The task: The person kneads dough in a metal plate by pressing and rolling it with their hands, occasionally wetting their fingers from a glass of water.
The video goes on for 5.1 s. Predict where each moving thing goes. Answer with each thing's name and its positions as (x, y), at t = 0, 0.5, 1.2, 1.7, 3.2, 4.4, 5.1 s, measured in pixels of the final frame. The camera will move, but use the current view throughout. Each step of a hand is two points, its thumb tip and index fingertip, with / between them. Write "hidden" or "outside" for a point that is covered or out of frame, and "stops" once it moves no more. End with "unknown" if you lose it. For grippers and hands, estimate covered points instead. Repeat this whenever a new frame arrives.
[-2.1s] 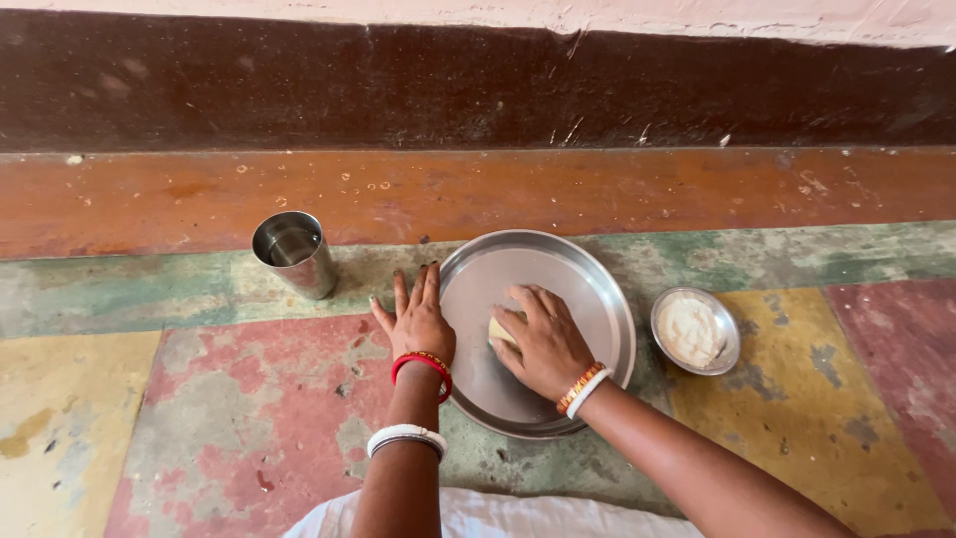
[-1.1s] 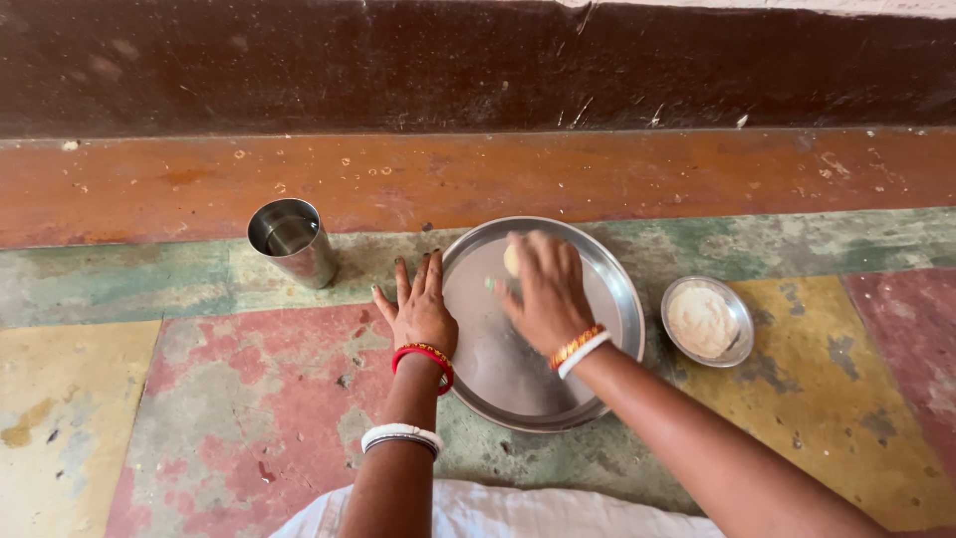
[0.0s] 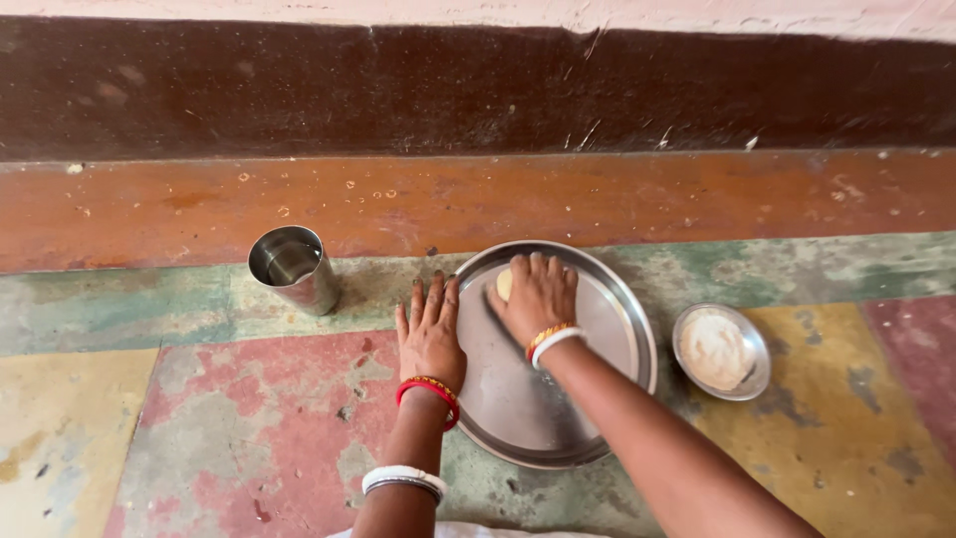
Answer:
pale dough ball: (517, 284) (501, 346) (489, 313) (552, 344) (568, 345) (528, 337) (522, 287)
left hand: (442, 331)/(450, 275) (443, 329)/(450, 275) (448, 335)/(455, 278) (435, 339)/(452, 278) (434, 339)/(451, 277) (459, 370)/(440, 316) (446, 345)/(441, 302)
right hand: (488, 293)/(517, 274) (487, 355)/(484, 315) (469, 310)/(481, 307) (546, 340)/(559, 317) (552, 343)/(557, 329) (513, 360)/(533, 301) (505, 277)/(528, 276)

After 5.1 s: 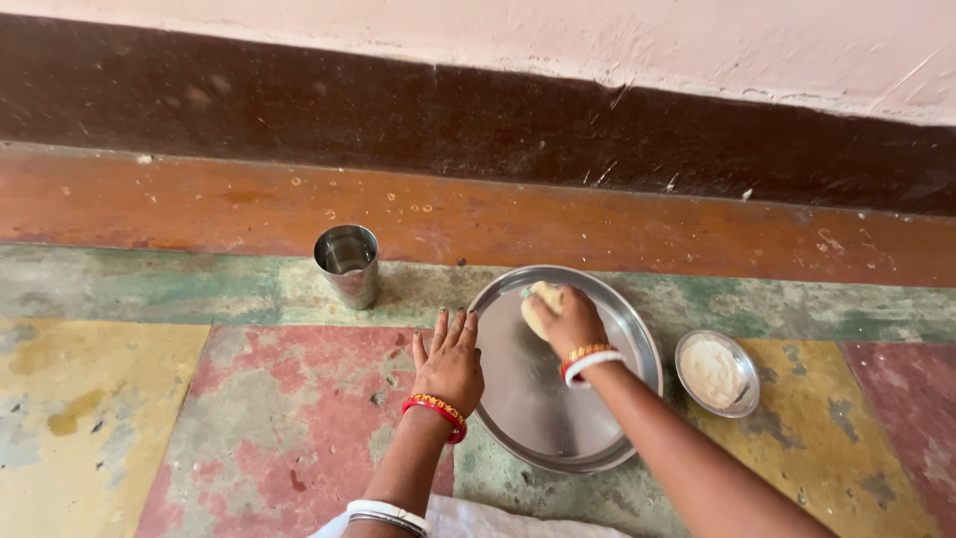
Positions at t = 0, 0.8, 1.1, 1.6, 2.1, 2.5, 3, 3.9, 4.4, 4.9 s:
pale dough ball: (544, 306) (510, 341) (552, 351) (530, 345) (526, 342) (511, 388) (501, 344) (501, 316) (506, 344) (522, 366)
left hand: (471, 354)/(468, 314) (459, 355)/(456, 312) (464, 354)/(454, 309) (461, 361)/(457, 311) (457, 356)/(454, 308) (461, 354)/(457, 306) (463, 355)/(459, 308) (459, 340)/(457, 298) (459, 337)/(457, 294) (464, 335)/(455, 297)
right hand: (530, 295)/(549, 297) (497, 348)/(502, 334) (554, 341)/(539, 329) (512, 341)/(523, 331) (499, 354)/(523, 321) (497, 400)/(492, 360) (486, 351)/(495, 340) (481, 311)/(494, 304) (500, 370)/(496, 317) (526, 392)/(530, 339)

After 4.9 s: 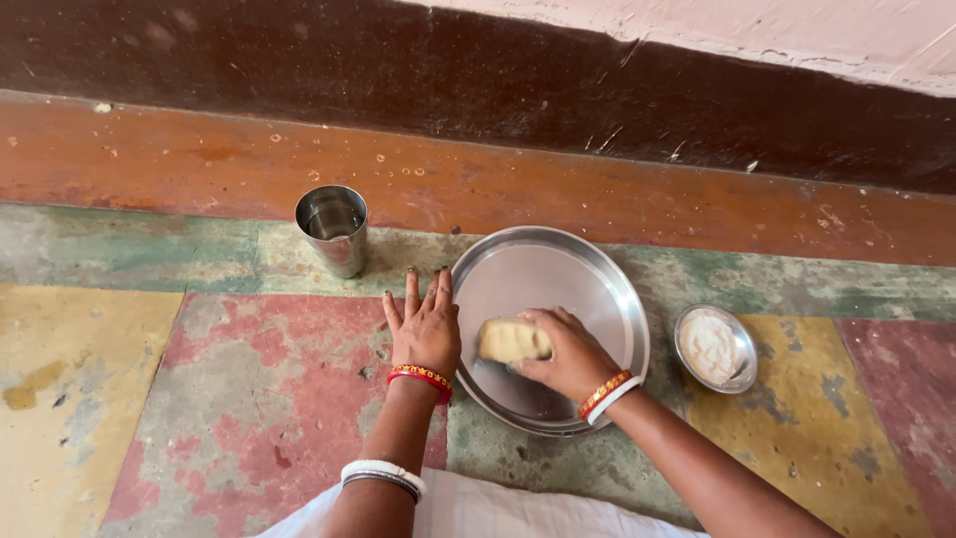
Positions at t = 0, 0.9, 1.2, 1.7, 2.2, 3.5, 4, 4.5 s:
pale dough ball: (512, 341) (489, 303) (485, 293) (557, 337) (530, 321) (501, 321) (517, 304) (511, 311)
left hand: (452, 308)/(442, 268) (449, 319)/(444, 273) (449, 325)/(443, 274) stops
right hand: (516, 367)/(521, 313) (481, 312)/(486, 290) (481, 301)/(483, 285) (555, 351)/(553, 309) (524, 314)/(528, 297) (482, 322)/(494, 314) (500, 332)/(515, 290) (485, 271)/(514, 220)

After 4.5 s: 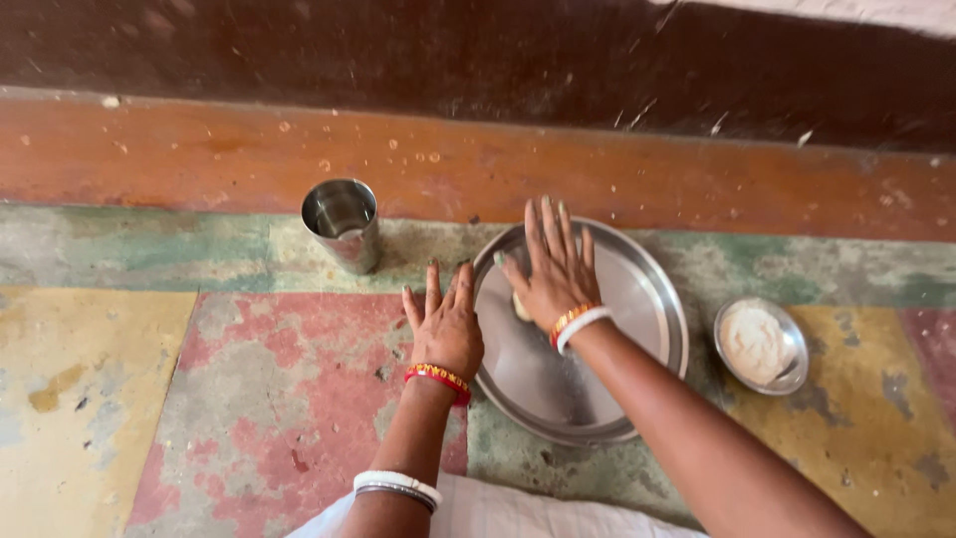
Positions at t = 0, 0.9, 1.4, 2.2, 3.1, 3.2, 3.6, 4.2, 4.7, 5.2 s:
pale dough ball: (532, 303) (544, 333) (538, 281) (532, 298) (565, 326) (569, 332) (562, 304) (549, 274) (529, 275) (526, 262)
right hand: (504, 261)/(535, 204) (517, 366)/(544, 316) (516, 287)/(537, 283) (497, 307)/(538, 271) (550, 339)/(555, 328) (558, 336)/(567, 301) (541, 301)/(555, 287) (547, 289)/(539, 259) (505, 271)/(519, 264) (497, 269)/(518, 254)

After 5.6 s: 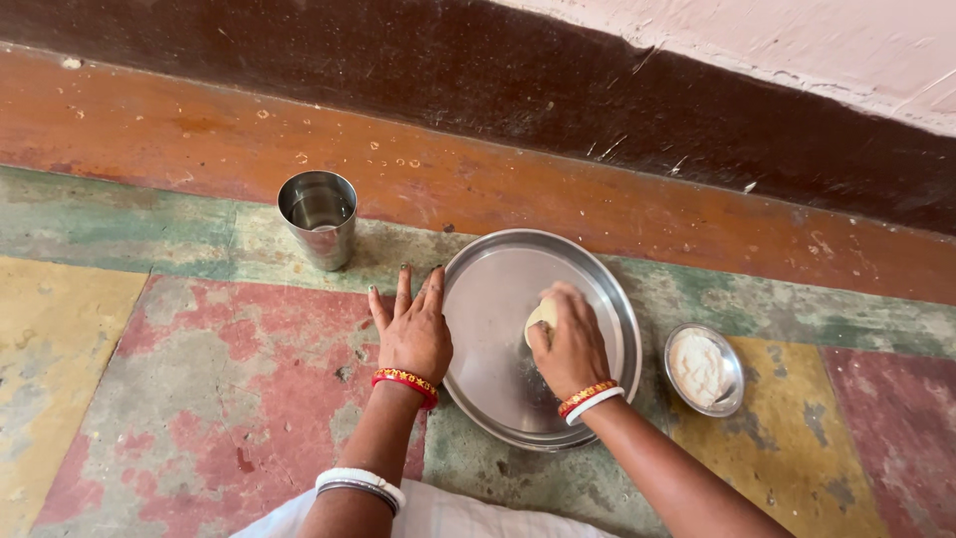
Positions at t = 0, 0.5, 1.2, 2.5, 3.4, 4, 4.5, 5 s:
pale dough ball: (547, 320) (531, 306) (501, 307) (507, 336) (502, 310) (508, 326) (514, 338) (531, 295)
left hand: (432, 319)/(435, 267) (434, 319)/(435, 267) (435, 322)/(435, 268) (435, 318)/(436, 266) (448, 319)/(453, 269) stops
right hand: (537, 322)/(547, 297) (521, 274)/(529, 283) (478, 302)/(489, 284) (479, 340)/(505, 311) (480, 304)/(490, 297) (476, 274)/(487, 279) (487, 339)/(514, 306) (531, 255)/(534, 273)

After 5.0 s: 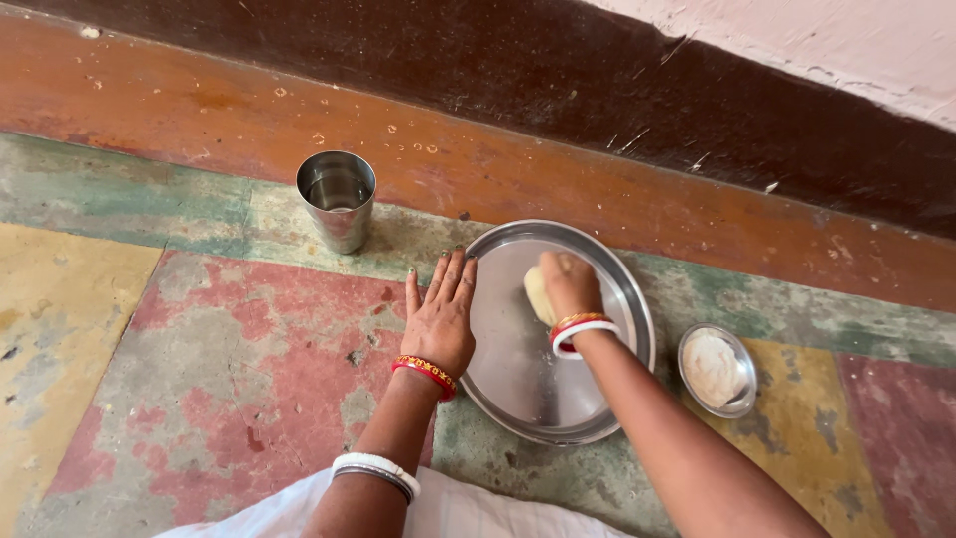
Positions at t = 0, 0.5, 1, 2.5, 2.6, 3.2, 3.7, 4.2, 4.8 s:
pale dough ball: (544, 293) (528, 303) (506, 272) (536, 285) (509, 284) (507, 317) (504, 317) (506, 324) (503, 327)
left hand: (453, 315)/(467, 258) (453, 314)/(463, 258) (455, 317)/(466, 259) (451, 310)/(461, 252) (453, 310)/(459, 252) (476, 301)/(473, 252) (501, 355)/(501, 276) (486, 328)/(496, 284) (502, 346)/(490, 278)
right hand: (546, 252)/(547, 271) (516, 303)/(532, 272) (486, 267)/(498, 262) (526, 259)/(537, 272) (515, 294)/(525, 272) (518, 330)/(532, 305) (493, 346)/(513, 301) (495, 343)/(513, 309) (510, 358)/(511, 299)

